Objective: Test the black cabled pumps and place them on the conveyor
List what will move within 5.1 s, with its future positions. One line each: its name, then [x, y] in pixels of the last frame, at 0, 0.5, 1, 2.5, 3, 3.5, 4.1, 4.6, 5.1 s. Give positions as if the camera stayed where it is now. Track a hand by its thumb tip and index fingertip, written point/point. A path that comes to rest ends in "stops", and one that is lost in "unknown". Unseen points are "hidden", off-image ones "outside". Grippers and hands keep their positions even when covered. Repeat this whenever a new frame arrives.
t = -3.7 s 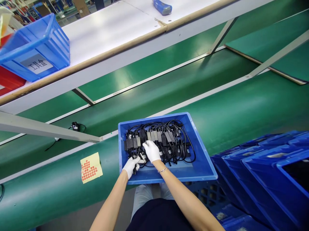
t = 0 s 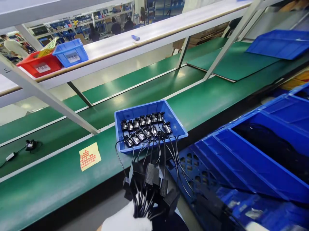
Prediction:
bundle of black cables with adapters: [147, 183] [148, 171] [153, 149] stops
black cabled pump: [130, 125] [130, 125] [131, 124] [133, 180] [141, 176] [138, 173] [121, 179] hidden hidden
left hand: [144, 227]/[145, 214] [154, 196]/[152, 186] [134, 152]/[136, 154] [140, 197]/[134, 166] [149, 190]/[142, 171] [121, 168]/[128, 162] [105, 179]/[123, 158] [132, 159]/[145, 173] [105, 116]/[107, 113]
right hand: [223, 219]/[224, 224] [184, 179]/[184, 182] [130, 123]/[131, 122] [151, 193]/[139, 190] [155, 183]/[150, 183] unknown

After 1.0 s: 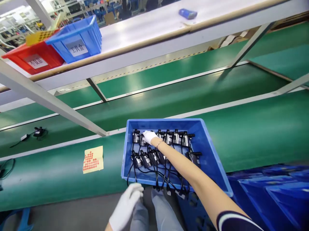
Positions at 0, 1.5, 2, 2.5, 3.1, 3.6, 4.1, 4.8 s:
black cabled pump: [143, 139] outside outside outside outside hidden hidden [129, 110]
left hand: [139, 192]/[142, 189] outside outside outside outside [133, 225]/outside [114, 123]/[118, 119] [116, 146]/[120, 144]
right hand: [143, 137]/[144, 135] outside outside unknown

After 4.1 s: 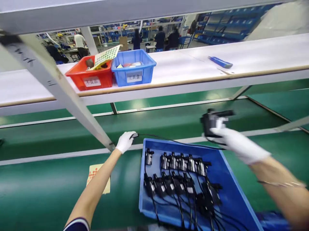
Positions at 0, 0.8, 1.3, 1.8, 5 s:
black cabled pump: [149, 157] [150, 155] [154, 152] outside hidden
left hand: [132, 141]/[136, 136] [136, 168]/[137, 165] [159, 157]/[152, 148] outside [168, 123]/[169, 123]

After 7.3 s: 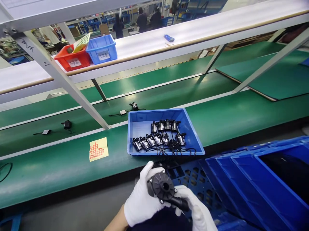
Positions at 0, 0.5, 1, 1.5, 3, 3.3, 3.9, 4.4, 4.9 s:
black cabled pump: [162, 186] [165, 184] [166, 188] [154, 189] hidden [180, 87] [163, 93] [155, 97] [155, 97]
black cabled pump: [154, 127] [154, 127] [154, 127] [154, 127] [154, 127] [154, 127] [155, 127] [154, 120] [151, 168]
left hand: [169, 205]/[151, 163] [172, 202]/[154, 160] [172, 206]/[152, 164] [140, 183]/[142, 169] [154, 116]/[154, 117] [155, 93]/[154, 94] [159, 128]/[154, 127] [151, 116]/[159, 120] [154, 181]/[148, 160]
right hand: [192, 207]/[170, 195] [199, 206]/[176, 197] [187, 202]/[172, 196] [163, 176]/[168, 197] unknown

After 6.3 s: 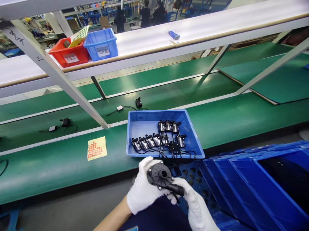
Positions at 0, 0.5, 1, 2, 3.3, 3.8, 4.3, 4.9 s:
black cabled pump: [160, 176] [158, 180] [151, 178] [161, 178] [184, 158] [180, 101] [178, 83] [154, 98]
left hand: [172, 192]/[151, 161] [164, 201]/[148, 162] [143, 184]/[138, 164] [136, 180]/[149, 158] unknown
right hand: [185, 189]/[167, 187] [167, 182]/[167, 193] [159, 167]/[164, 187] [154, 191]/[148, 184] [189, 163]/[165, 173] unknown

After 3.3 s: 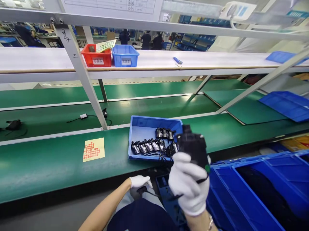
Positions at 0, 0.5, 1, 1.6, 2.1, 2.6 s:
black cabled pump: [192, 151] [181, 110] [177, 96] [153, 106] [145, 108] [145, 108]
black cabled pump: [159, 133] [159, 133] [159, 133] [160, 131] [161, 123] [153, 167]

